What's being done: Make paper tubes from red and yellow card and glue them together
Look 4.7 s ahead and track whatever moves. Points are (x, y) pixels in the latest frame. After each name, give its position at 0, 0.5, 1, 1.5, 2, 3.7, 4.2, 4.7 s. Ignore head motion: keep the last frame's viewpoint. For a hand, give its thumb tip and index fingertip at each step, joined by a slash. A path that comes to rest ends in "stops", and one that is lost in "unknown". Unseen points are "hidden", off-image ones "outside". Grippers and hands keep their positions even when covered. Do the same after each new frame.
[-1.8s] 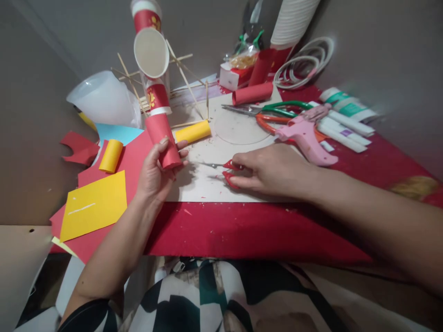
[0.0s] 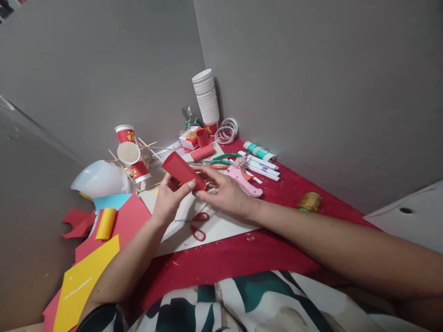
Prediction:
red paper tube: (183, 172) (188, 177) (181, 174) (183, 177) (185, 177) (192, 189) (193, 190) (188, 188)
left hand: (195, 181)/(188, 172) (168, 172)/(164, 174) (183, 178)/(183, 181) (184, 182)/(186, 184) (185, 184)/(187, 182) unknown
right hand: (194, 193)/(187, 171) (204, 184)/(192, 169) (201, 185)/(198, 158) (198, 178)/(205, 169) (196, 190)/(200, 154) (208, 164)/(202, 168) (204, 167)/(199, 173) (199, 196)/(192, 193)

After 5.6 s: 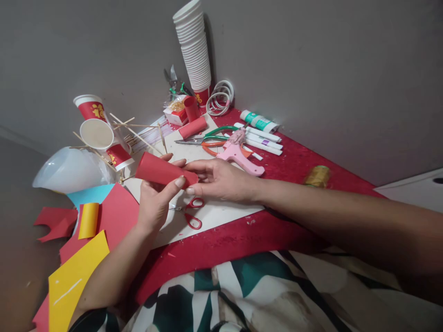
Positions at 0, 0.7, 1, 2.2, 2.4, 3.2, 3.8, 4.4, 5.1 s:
red paper tube: (166, 172) (168, 175) (170, 175) (169, 166) (151, 161) (163, 164) (171, 167) (175, 173) (175, 173)
left hand: (183, 178)/(167, 156) (189, 183)/(178, 162) (196, 185)/(182, 162) (175, 173)/(165, 164) (158, 160)/(151, 157) unknown
right hand: (186, 193)/(172, 180) (187, 199)/(168, 180) (190, 198)/(169, 180) (185, 195)/(176, 176) (187, 171)/(186, 164) (191, 177)/(191, 173) (202, 150)/(200, 151) (220, 108)/(216, 121) (266, 34)/(255, 45)

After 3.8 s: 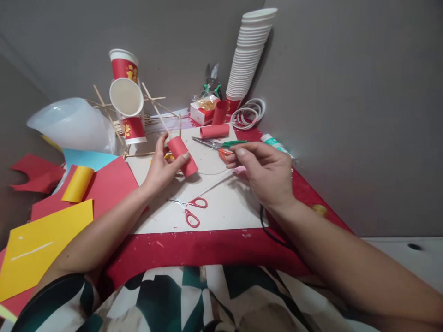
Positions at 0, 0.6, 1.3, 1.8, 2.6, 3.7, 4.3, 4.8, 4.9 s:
red paper tube: (182, 157) (184, 165) stops
yellow paper tube: (78, 184) (78, 184) (78, 184) (78, 184) hidden (88, 186) (98, 190) (99, 191) (102, 195)
left hand: (190, 154)/(169, 133) (246, 224)/(254, 203) (278, 276)/(285, 241) (235, 288)/(234, 251) unknown
right hand: (234, 150)/(231, 150) (268, 116)/(257, 128) (362, 59)/(354, 64) (237, 167)/(233, 171) (210, 187)/(208, 191) (202, 198)/(202, 196) (196, 199)/(198, 201) stops

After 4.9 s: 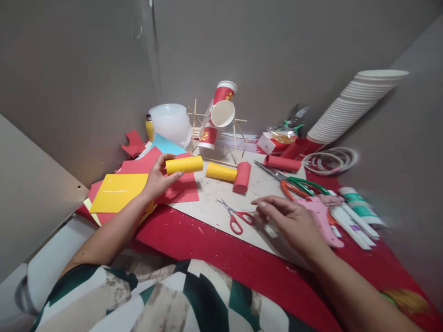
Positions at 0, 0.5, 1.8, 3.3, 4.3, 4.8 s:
yellow paper tube: (184, 165) (220, 195) (219, 188) stops
stack of red and yellow sheets: (132, 189) (132, 189) (143, 201) (134, 199) (148, 156) (152, 152)
small blue paper sheet: hidden hidden hidden (115, 201) (134, 185) (141, 168)
left hand: (183, 173)/(175, 159) (205, 204)/(209, 176) (115, 194)/(109, 184) (103, 180)/(88, 171) (125, 192)/(121, 184) (157, 184)/(151, 171)
right hand: (256, 202)/(253, 206) (225, 197)/(225, 174) (187, 186)/(188, 174) (162, 215)/(152, 198) (163, 179)/(163, 176) unknown

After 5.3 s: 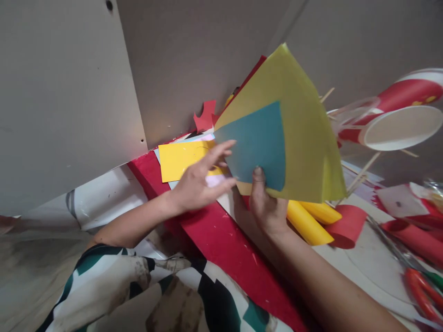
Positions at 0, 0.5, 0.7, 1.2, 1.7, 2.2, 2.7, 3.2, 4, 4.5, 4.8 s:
stack of red and yellow sheets: (287, 129) (297, 127) (295, 127) (296, 128) (299, 127) (307, 127) (212, 136) (222, 164) (201, 150) (207, 144) (198, 146)
small blue paper sheet: (256, 148) (260, 143) (259, 142) (261, 141) (263, 140) (269, 141) hidden hidden hidden hidden hidden
folded yellow greeting card: (183, 160) (192, 159) (192, 160) (191, 162) (192, 167) (185, 145) (115, 25) (241, 109) outside (398, 257) (383, 256)
left hand: (233, 179)/(238, 140) (185, 156)/(179, 145) (184, 157)/(178, 145) (188, 150)/(185, 139) (197, 153)/(191, 145) (184, 122)/(178, 123) (63, 51)/(62, 57) unknown
right hand: (254, 170)/(248, 154) (263, 163)/(265, 159) (264, 162)/(264, 159) (267, 162)/(260, 159) (271, 161)/(266, 157) (277, 160)/(269, 158) (215, 162)/(210, 147) (214, 191)/(209, 170) outside outside/(400, 244) (419, 261)/(395, 241)

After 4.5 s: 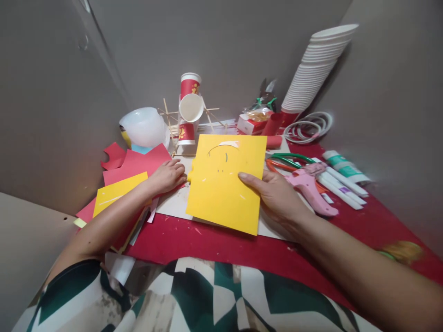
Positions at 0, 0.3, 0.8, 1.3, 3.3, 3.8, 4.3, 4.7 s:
folded yellow greeting card: (227, 182) (226, 185) (227, 189) (224, 177) (218, 151) (221, 155) (231, 130) (227, 135)
left hand: (185, 178)/(183, 178) (175, 174)/(170, 178) (165, 170)/(164, 172) (202, 161)/(199, 156) (168, 128)/(170, 132) (180, 140)/(177, 137) (198, 155)/(191, 155) (200, 147)/(199, 146)
right hand: (236, 174)/(231, 171) (232, 177)/(230, 171) (230, 180)/(228, 177) (242, 174)/(236, 174) (273, 148)/(265, 151) (274, 148)/(267, 148) (296, 135)/(288, 134) (272, 149)/(255, 149)

